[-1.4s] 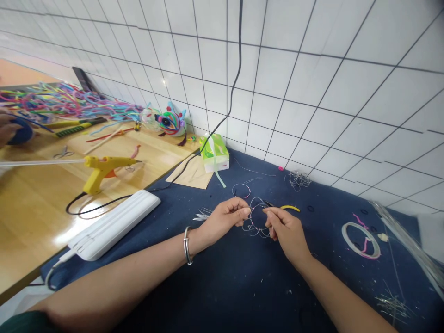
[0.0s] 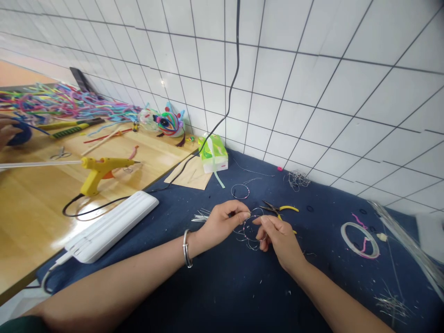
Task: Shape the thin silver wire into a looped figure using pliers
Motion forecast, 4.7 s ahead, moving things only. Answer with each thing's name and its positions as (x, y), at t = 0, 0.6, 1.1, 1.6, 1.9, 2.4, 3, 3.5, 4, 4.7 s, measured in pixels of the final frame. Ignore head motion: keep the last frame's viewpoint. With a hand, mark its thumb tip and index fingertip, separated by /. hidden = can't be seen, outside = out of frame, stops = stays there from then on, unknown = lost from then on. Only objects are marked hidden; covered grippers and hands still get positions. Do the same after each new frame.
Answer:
looped silver wire figure: (250, 232) (251, 234) (253, 233) (250, 236) (249, 235) (248, 234) (245, 225) (249, 224) (249, 223) (249, 233)
left hand: (248, 214)/(249, 217) (252, 223)/(256, 218) (252, 225)/(256, 220) (250, 224)/(252, 226) (250, 223)/(253, 226) (250, 220)/(251, 222) (248, 212)/(247, 213) (249, 215)/(247, 210) (249, 216)/(247, 213) (251, 225)/(253, 225)

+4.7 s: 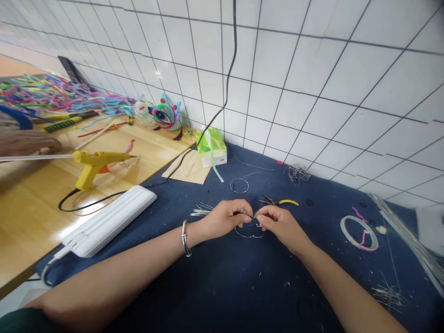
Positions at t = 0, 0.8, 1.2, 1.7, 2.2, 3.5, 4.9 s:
looped silver wire figure: (248, 227) (246, 223) (247, 227) (247, 231) (252, 219) (255, 209) (257, 205)
left hand: (250, 219)/(252, 219) (248, 211)/(250, 211) (248, 217)/(251, 218) (250, 224)/(252, 225) (249, 211)/(251, 206) (248, 202)/(253, 206) (250, 210)/(248, 208)
right hand: (261, 218)/(257, 221) (262, 216)/(259, 222) (261, 218)/(256, 221) (259, 219)/(256, 226) (267, 210)/(264, 213) (269, 208)/(263, 212) (266, 211)/(265, 213)

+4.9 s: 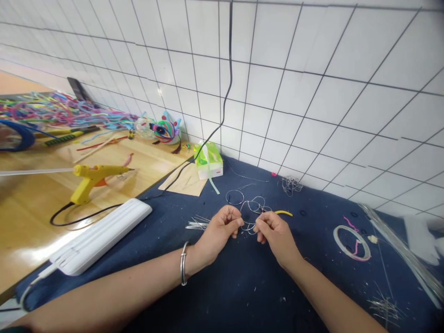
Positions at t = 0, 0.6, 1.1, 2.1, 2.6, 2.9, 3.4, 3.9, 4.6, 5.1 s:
looped silver wire figure: (250, 216) (253, 230) (247, 217) (245, 227) (243, 230) (241, 230) (243, 232) (243, 233) (241, 233) (241, 229)
left hand: (244, 221)/(242, 219) (246, 220)/(250, 222) (241, 214)/(240, 216) (245, 221)/(243, 223) (244, 223)/(243, 226) (244, 222)/(241, 226) (246, 225)/(244, 229) (246, 227)/(243, 231) (244, 224)/(244, 222) (244, 217)/(242, 220)
right hand: (259, 221)/(259, 223) (257, 225)/(256, 229) (261, 218)/(256, 222) (256, 223)/(253, 224) (256, 228)/(255, 231) (257, 230)/(258, 236) (252, 230)/(250, 232) (253, 233)/(252, 237) (255, 227)/(254, 232) (252, 228)/(251, 236)

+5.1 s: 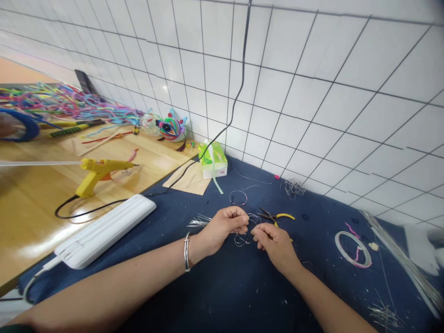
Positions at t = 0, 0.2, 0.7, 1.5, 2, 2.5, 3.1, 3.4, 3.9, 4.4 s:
looped silver wire figure: (246, 230) (246, 230) (243, 240) (244, 246) (242, 243) (244, 233) (249, 225) (245, 232) (246, 234) (247, 227)
left hand: (249, 219)/(247, 222) (250, 218)/(249, 221) (250, 225)/(250, 227) (253, 232)/(252, 236) (250, 224)/(249, 228) (244, 215)/(243, 222) (246, 214)/(244, 215) (247, 217)/(247, 217) (246, 221)/(247, 221) (247, 216)/(248, 214)

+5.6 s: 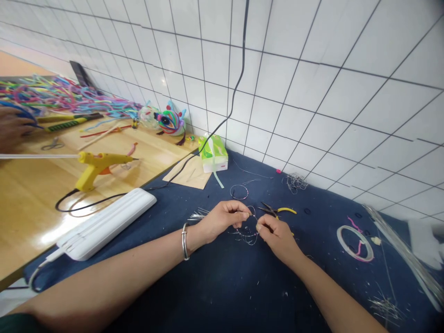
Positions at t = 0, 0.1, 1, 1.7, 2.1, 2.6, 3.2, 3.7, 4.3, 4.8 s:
looped silver wire figure: (247, 228) (247, 228) (254, 223) (254, 223) (258, 220) (291, 194) (281, 198) (290, 188) (289, 192) (284, 185)
left hand: (249, 215)/(251, 216) (249, 216)/(251, 217) (255, 217)/(257, 216) (254, 209)/(250, 216) (266, 204)/(259, 211) (302, 180)/(295, 180) (287, 179)/(281, 188) (288, 183)/(284, 188) (284, 189)/(282, 192) (278, 177)/(275, 181)
right hand: (262, 227)/(261, 233) (261, 228)/(261, 234) (264, 223)/(264, 229) (267, 219)/(266, 224) (274, 224)/(272, 230) (310, 182)/(302, 184) (296, 189)/(292, 193) (309, 184)/(303, 186) (306, 186)/(300, 190) (306, 187)/(298, 188)

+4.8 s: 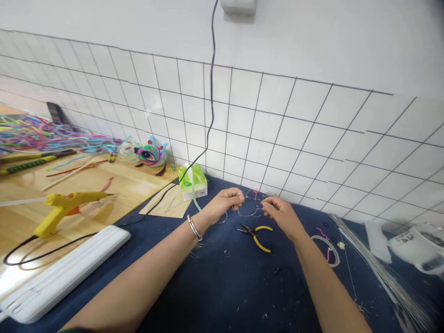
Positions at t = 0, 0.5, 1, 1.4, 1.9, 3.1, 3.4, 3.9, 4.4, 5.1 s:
looped silver wire figure: (250, 204) (256, 205) (249, 204) (253, 205) (255, 204) (253, 204) (252, 203) (254, 205) (246, 204) (215, 188)
left hand: (244, 199)/(242, 202) (237, 187)/(247, 193) (253, 207)/(252, 207) (250, 205)/(252, 206) (246, 199)/(250, 199) (245, 197)/(243, 195) (246, 198)/(243, 198) (246, 198)/(244, 198) (238, 192)/(241, 185) (214, 176)/(219, 175)
right hand: (267, 204)/(263, 206) (267, 202)/(263, 206) (262, 205)/(259, 206) (263, 207)/(263, 213) (265, 206)/(264, 211) (262, 205)/(261, 209) (265, 203)/(261, 205) (272, 202)/(266, 204) (258, 202)/(256, 207) (229, 182)/(231, 181)

